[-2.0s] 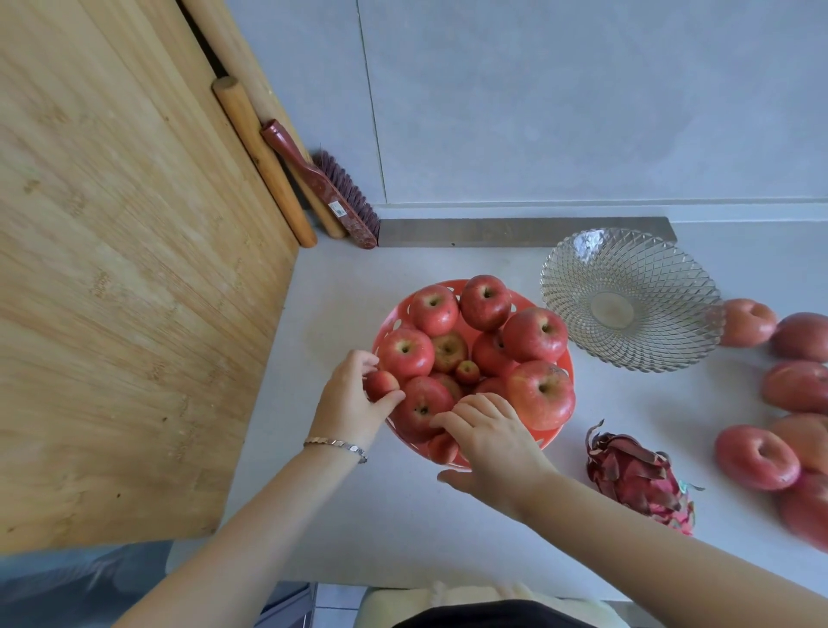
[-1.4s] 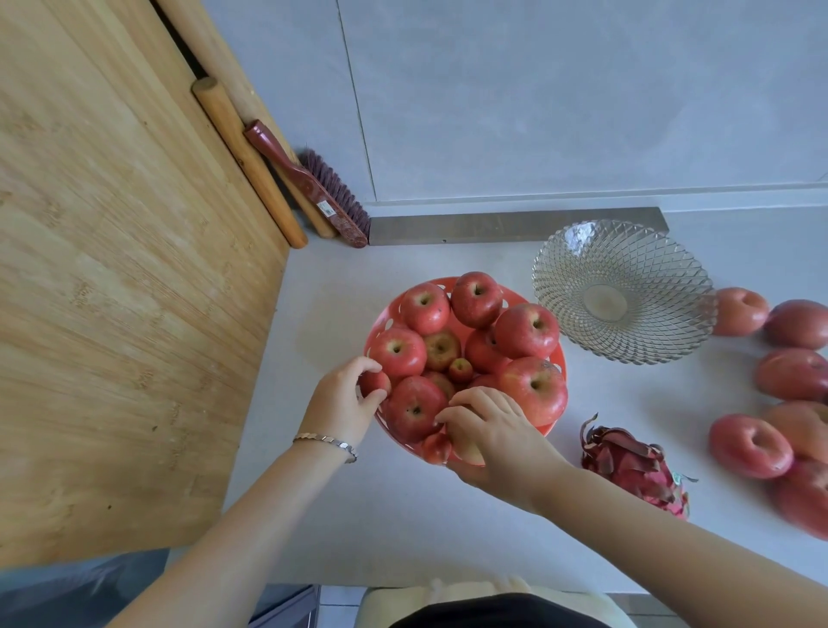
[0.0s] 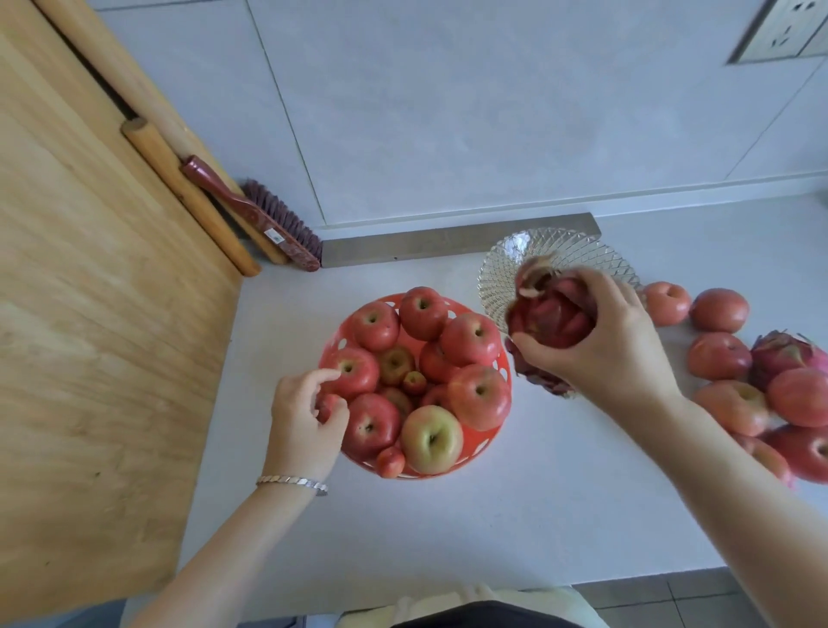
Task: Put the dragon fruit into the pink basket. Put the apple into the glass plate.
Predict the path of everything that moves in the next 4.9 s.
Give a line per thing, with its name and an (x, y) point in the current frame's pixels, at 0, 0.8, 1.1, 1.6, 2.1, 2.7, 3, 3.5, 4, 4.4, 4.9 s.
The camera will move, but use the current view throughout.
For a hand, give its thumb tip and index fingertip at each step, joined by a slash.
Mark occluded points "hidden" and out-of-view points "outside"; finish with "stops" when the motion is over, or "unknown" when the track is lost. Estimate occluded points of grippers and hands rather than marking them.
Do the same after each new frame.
pink plastic basket: (417, 386) (417, 386) (413, 384) (396, 335) (376, 275) stops
dragon fruit with sticker: (552, 324) (404, 362) (372, 246) stops
glass plate: (556, 259) (556, 259) (556, 259) (556, 259) (556, 259) (558, 290) (560, 292) (571, 338) (588, 399) (604, 397) (604, 397)
small red apple: (329, 408) (328, 404) (327, 408) (321, 350) (304, 271) stops
red apple: (766, 460) (766, 460) (766, 460) (766, 460) (766, 460) (766, 460) (766, 460) (805, 388) (775, 357) (746, 370) (638, 370)
left hand: (336, 400)/(340, 372) (343, 421)/(325, 381) (341, 398)/(345, 415) (331, 343)/(336, 360) (319, 261)/(302, 280) (545, 349)/(515, 349) (552, 351)/(559, 341) (556, 408)/(571, 399) (559, 420)/(506, 395) (700, 406)/(651, 361) (618, 397)/(581, 352)
right hand: (516, 342)/(550, 279) (384, 357)/(403, 300) (492, 354)/(477, 390) (462, 295)/(451, 327) (429, 260)/(433, 282) (625, 328)/(625, 328) (713, 374)/(703, 355) (692, 438)/(677, 373) (666, 413)/(658, 345) (689, 438)/(660, 358) (776, 410)/(774, 358)

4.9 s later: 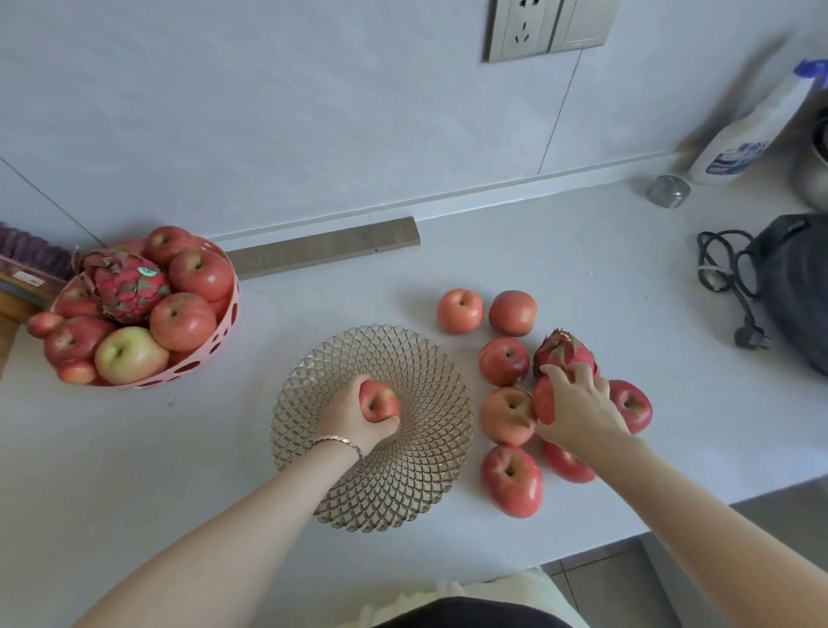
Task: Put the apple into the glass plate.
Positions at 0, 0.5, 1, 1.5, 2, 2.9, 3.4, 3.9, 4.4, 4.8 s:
red apple: (378, 403) (383, 412) (381, 413) (375, 417) (374, 417) (368, 418) (372, 422) (369, 418) (377, 419) (377, 419)
red apple: (551, 400) (445, 383) (407, 385) (411, 381) (408, 381) (403, 379) (404, 379) (406, 381) (379, 374) (379, 374)
red apple: (503, 361) (503, 361) (503, 361) (495, 359) (398, 376) (322, 432) (326, 440) (323, 435) (321, 429) (299, 433)
left hand: (398, 421)/(370, 375) (406, 423)/(368, 375) (398, 426)/(363, 385) (395, 438)/(354, 379) (417, 420)/(388, 347) (345, 455)/(333, 403) (350, 461)/(343, 407) (349, 457)/(331, 403) (363, 439)/(326, 391) (338, 389)/(327, 369)
right hand: (537, 419)/(543, 363) (442, 414)/(435, 352) (417, 410)/(391, 356) (479, 378)/(501, 336) (394, 417)/(396, 336) (371, 444)/(361, 391) (372, 458)/(376, 381) (363, 454)/(379, 383) (368, 429)/(366, 355) (458, 331)/(431, 300)

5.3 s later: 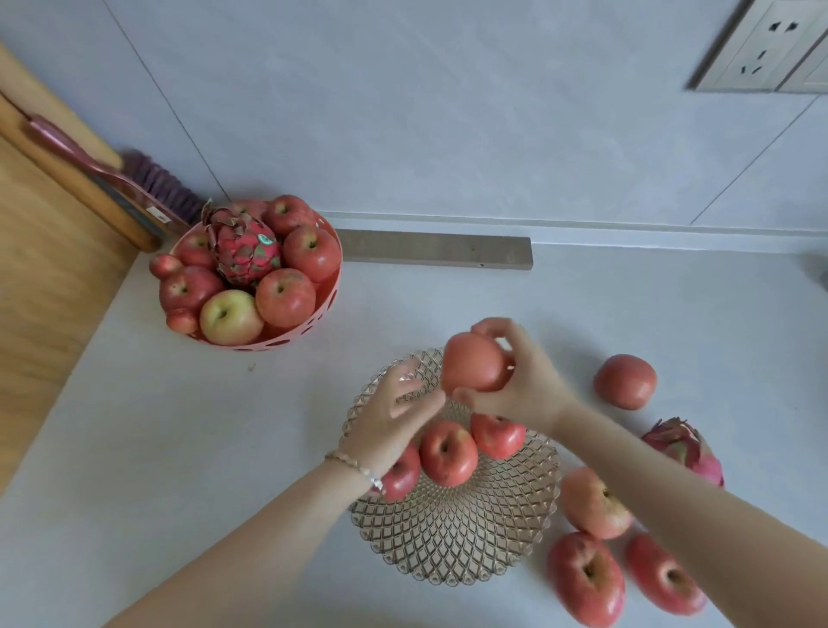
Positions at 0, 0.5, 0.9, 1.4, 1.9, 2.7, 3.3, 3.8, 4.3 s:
red apple: (498, 433) (498, 433) (498, 433) (498, 433) (498, 433) (498, 433) (508, 460) (499, 459) (511, 459)
orange-red apple: (474, 365) (424, 387) (411, 397) (414, 403) (405, 403) (410, 405) stops
red apple: (625, 381) (608, 369) (594, 360) (461, 380) (453, 381) (463, 397) (474, 402) stops
left hand: (458, 399)/(427, 358) (451, 408)/(436, 358) (424, 424)/(426, 375) (427, 430)/(431, 381) (452, 450)/(422, 382) (458, 461)/(430, 389) (452, 527)/(439, 451) (429, 538)/(446, 456) (460, 478)/(465, 438)
right hand: (452, 394)/(470, 332) (591, 390)/(589, 342) (567, 376)/(591, 335) (435, 402)/(452, 353) (431, 396)/(449, 352) (458, 417)/(455, 360) (483, 473)/(499, 405) (470, 483)/(501, 385) (553, 474)/(587, 423)

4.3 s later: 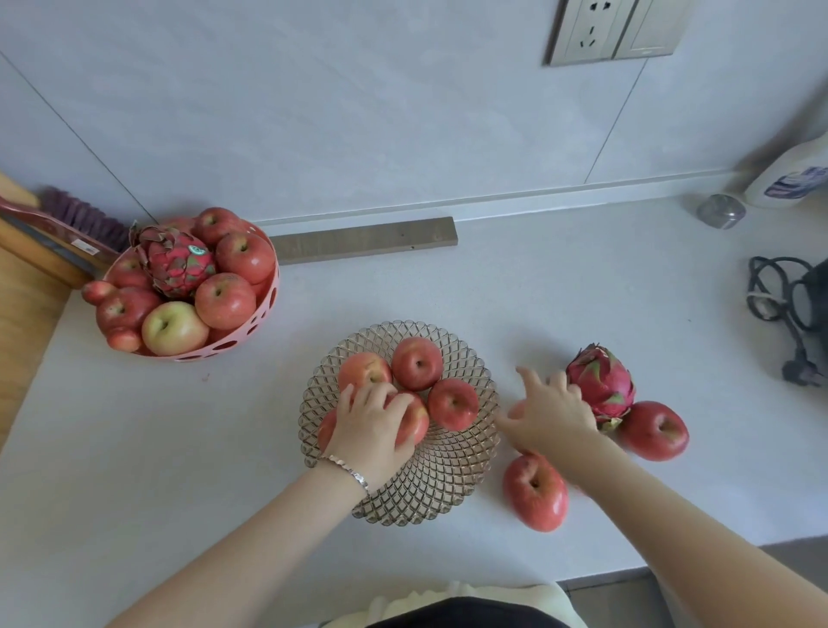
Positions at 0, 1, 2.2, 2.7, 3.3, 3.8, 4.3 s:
yellowish-red apple: (520, 417) (469, 477) (392, 481) (392, 479) (393, 505) (390, 481) (396, 476)
large red apple: (536, 491) (536, 491) (449, 452) (449, 450) (448, 439) (449, 445) (446, 461)
left hand: (413, 428)/(413, 394) (469, 504)/(464, 418) (409, 527)/(381, 449) (414, 503)/(388, 425) (454, 467)/(442, 409) (394, 452)/(394, 424) (411, 495)/(411, 438)
right hand: (495, 409)/(518, 362) (473, 506)/(464, 401) (445, 493)/(434, 423) (442, 494)/(436, 413) (443, 510)/(445, 402) (437, 489)/(448, 416) (445, 535)/(450, 457)

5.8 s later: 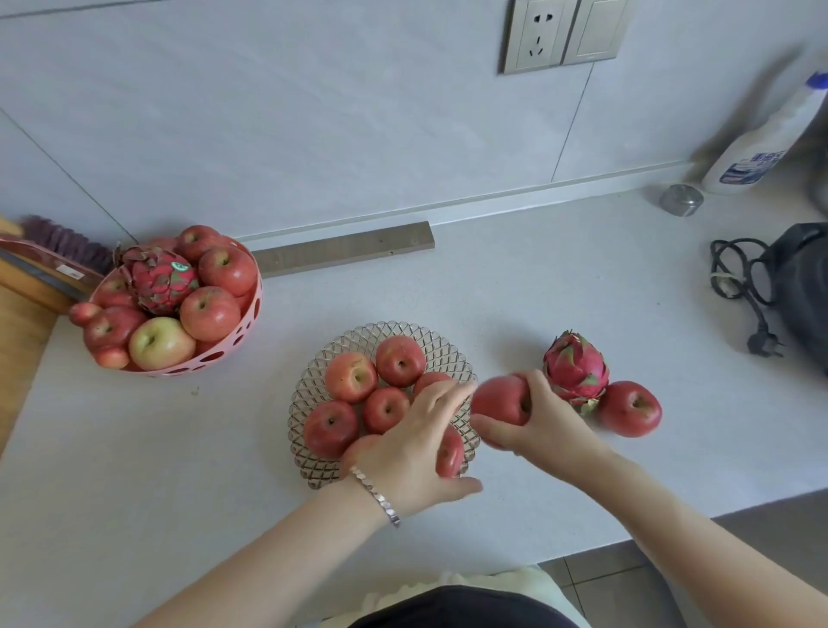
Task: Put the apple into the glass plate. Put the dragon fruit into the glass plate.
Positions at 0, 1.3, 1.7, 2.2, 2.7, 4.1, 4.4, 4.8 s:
dragon fruit with green scales: (576, 370) (576, 370) (576, 370) (576, 370) (576, 370) (568, 369) (561, 369) (490, 372)
red apple: (501, 407) (345, 400) (352, 402) (349, 400) (331, 396) (366, 388) (357, 419) (357, 419)
red apple: (629, 408) (470, 375) (419, 357) (391, 353) (390, 369) (376, 368) stops
left hand: (484, 484)/(479, 380) (377, 432)/(341, 375) (384, 429)/(340, 368) (382, 429)/(342, 368) (380, 419)/(324, 381) (379, 380)/(357, 344) (330, 367)/(315, 371) (323, 402)/(309, 410)
right hand: (468, 425)/(500, 386) (448, 406)/(466, 344) (400, 391)/(409, 329) (382, 378)/(377, 324) (384, 401)/(379, 338) (542, 364)/(579, 342) (536, 352)/(566, 347) (469, 345)/(488, 345)

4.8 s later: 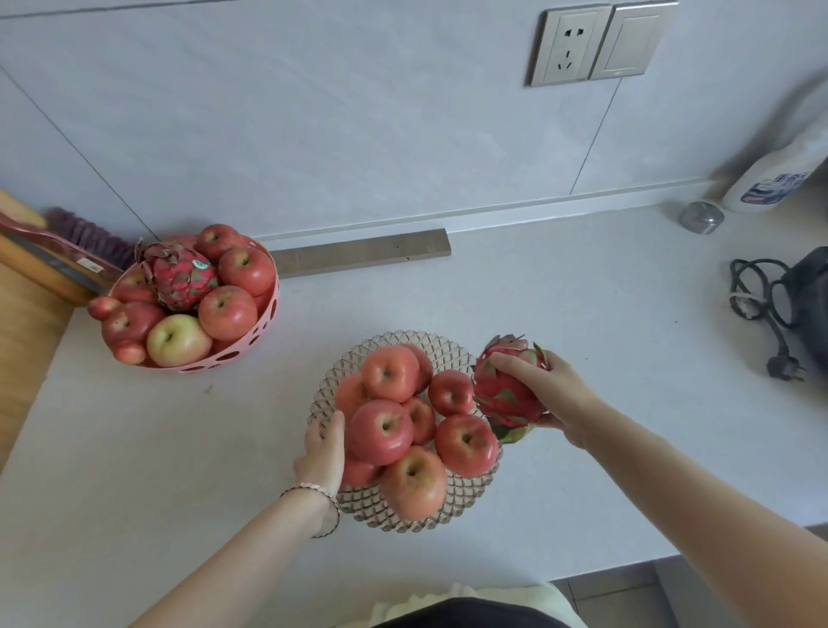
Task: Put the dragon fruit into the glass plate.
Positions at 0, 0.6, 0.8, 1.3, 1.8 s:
glass plate: (406, 431) (407, 432) (407, 432) (408, 429) (383, 342)
dragon fruit with green scales: (510, 386) (441, 390) (445, 391) stops
left hand: (338, 408)/(321, 414) (373, 414)/(335, 392) (386, 423)/(344, 396) (389, 424)/(320, 411) (364, 327)/(306, 327)
right hand: (489, 358)/(507, 358) (410, 380)/(448, 363) (410, 378)/(441, 366) (482, 364)/(462, 399) (452, 292)/(426, 330)

